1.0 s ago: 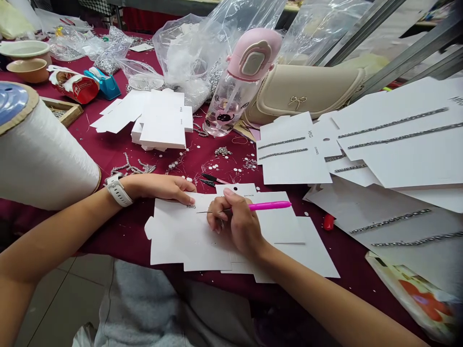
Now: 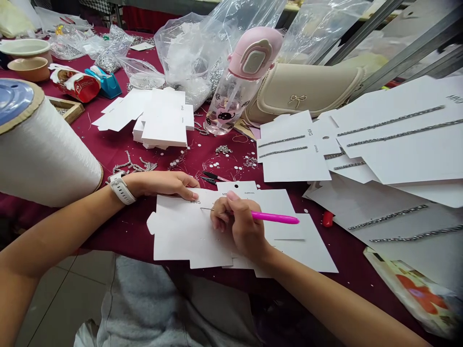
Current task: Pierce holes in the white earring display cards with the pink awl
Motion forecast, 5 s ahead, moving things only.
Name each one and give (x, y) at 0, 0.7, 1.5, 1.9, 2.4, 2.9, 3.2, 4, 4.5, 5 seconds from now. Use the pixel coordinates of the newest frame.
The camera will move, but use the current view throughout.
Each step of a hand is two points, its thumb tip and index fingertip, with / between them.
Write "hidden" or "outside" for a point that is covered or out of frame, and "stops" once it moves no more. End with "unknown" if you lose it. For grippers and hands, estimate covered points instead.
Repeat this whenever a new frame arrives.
pink awl: (265, 217) (257, 221) (259, 216) (249, 233) (275, 199) (266, 206) (260, 216) (264, 222) (255, 247) (358, 200)
white earring display card: (206, 229) (202, 229) (201, 228) (199, 227) (198, 231) (196, 233) (195, 231) (192, 225) (193, 226) (198, 220)
left hand: (200, 201)/(200, 204) (198, 202)/(197, 204) (197, 204)/(194, 204) (197, 204)/(194, 205) (199, 208)/(191, 211) (203, 209)/(190, 213) (204, 207)/(192, 209) (199, 203)/(192, 205) (197, 203)/(189, 205) (202, 195)/(193, 202)
right hand: (226, 191)/(234, 224) (215, 211)/(232, 240) (217, 212)/(239, 236) (207, 219)/(226, 247) (236, 190)/(251, 216) (226, 194)/(242, 220) (220, 199)/(236, 225) (220, 217)/(241, 239) (213, 229)/(229, 256) (318, 177)/(319, 217)

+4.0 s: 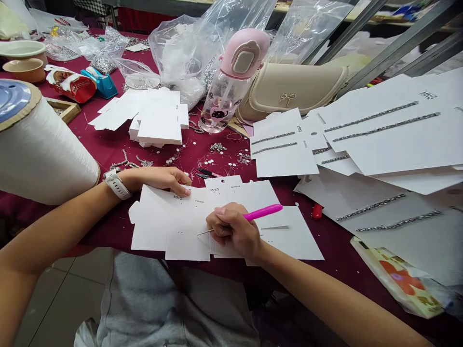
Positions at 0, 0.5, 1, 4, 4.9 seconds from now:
pink awl: (255, 214) (247, 238) (339, 189) (244, 212) (244, 212)
white earring display card: (190, 223) (191, 223) (193, 218) (237, 220) (237, 220)
right hand: (213, 209)/(233, 230) (207, 220)/(222, 246) (300, 168)/(302, 206) unknown

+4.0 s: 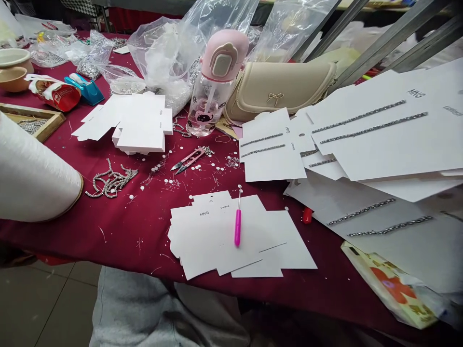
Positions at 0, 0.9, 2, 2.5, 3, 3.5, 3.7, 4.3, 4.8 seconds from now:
pink awl: (238, 224) (238, 224) (238, 224) (238, 224) (238, 224) (234, 224) (241, 227) (331, 219) (346, 218)
white earring display card: (143, 122) (143, 122) (143, 122) (143, 122) (142, 120) (214, 163) (208, 183) (214, 129) (202, 188)

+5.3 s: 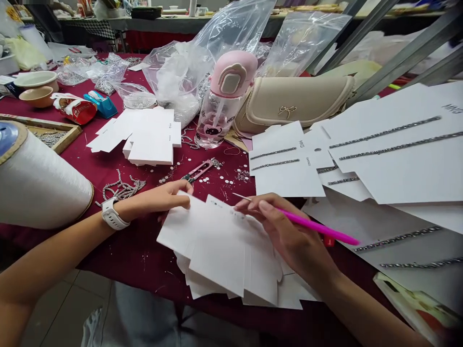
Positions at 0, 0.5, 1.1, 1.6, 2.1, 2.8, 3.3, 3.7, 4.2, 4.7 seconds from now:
pink awl: (304, 223) (268, 222) (266, 212) (273, 202) (267, 205) (320, 205) (326, 202) (323, 228) (319, 265) (266, 216)
white earring display card: (219, 246) (214, 254) (214, 255) (215, 251) (213, 250) (215, 205) (217, 184) (221, 190) (226, 197) (209, 256)
left hand: (193, 205)/(193, 199) (203, 215)/(203, 213) (206, 217)/(207, 216) (208, 216)/(207, 215) (207, 215)/(206, 214) (199, 186)/(198, 186) (183, 165)/(184, 163) (227, 249)/(231, 180) (204, 190)/(208, 185) (202, 226)/(188, 230)
right hand: (259, 202)/(250, 213) (231, 216)/(232, 208) (232, 217)/(235, 215) (240, 215)/(245, 209) (230, 219)/(239, 211) (277, 189)/(281, 191) (281, 193)/(293, 190) unknown

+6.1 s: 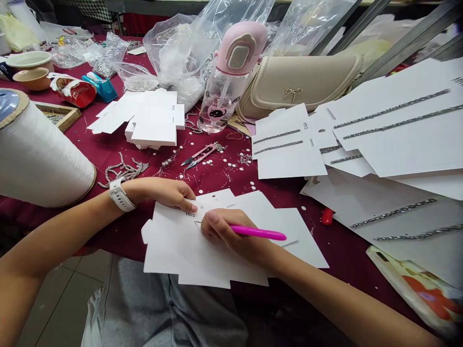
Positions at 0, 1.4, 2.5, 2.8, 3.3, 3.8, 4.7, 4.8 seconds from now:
pink awl: (250, 231) (303, 213) (262, 233) (262, 229) (255, 240) (262, 226) (270, 221) (270, 221)
white earring display card: (205, 248) (204, 242) (204, 235) stops
right hand: (208, 212)/(219, 240) (250, 195)/(265, 229) (215, 221)/(234, 256) (216, 220)/(235, 252) (210, 225)/(228, 256) (216, 218)/(238, 249) (224, 218)/(250, 244) (223, 218)/(250, 245)

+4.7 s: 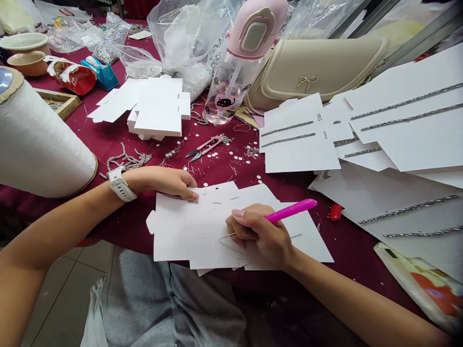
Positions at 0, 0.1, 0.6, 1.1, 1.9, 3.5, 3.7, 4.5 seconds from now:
pink awl: (281, 214) (281, 214) (288, 209) (284, 229) (360, 195) (333, 143) (299, 152) (266, 163)
white earring display card: (208, 227) (209, 228) (209, 228) (208, 228) (223, 224) stops
white earring display card: (160, 107) (160, 107) (160, 107) (160, 107) (159, 100) (225, 152) (237, 130) (208, 178)
left hand: (201, 202)/(193, 207) (201, 202)/(193, 207) (201, 202)/(191, 207) (202, 202)/(192, 207) (173, 138)/(182, 114) (189, 106)/(199, 103) (209, 139)/(215, 130) (201, 167)/(199, 169)
right hand: (231, 211)/(259, 237) (231, 211)/(258, 238) (238, 209)/(267, 236) (232, 218)/(257, 247) (293, 174)/(305, 215) (258, 140)/(291, 139) (261, 135)/(281, 140) (241, 139)/(232, 163)

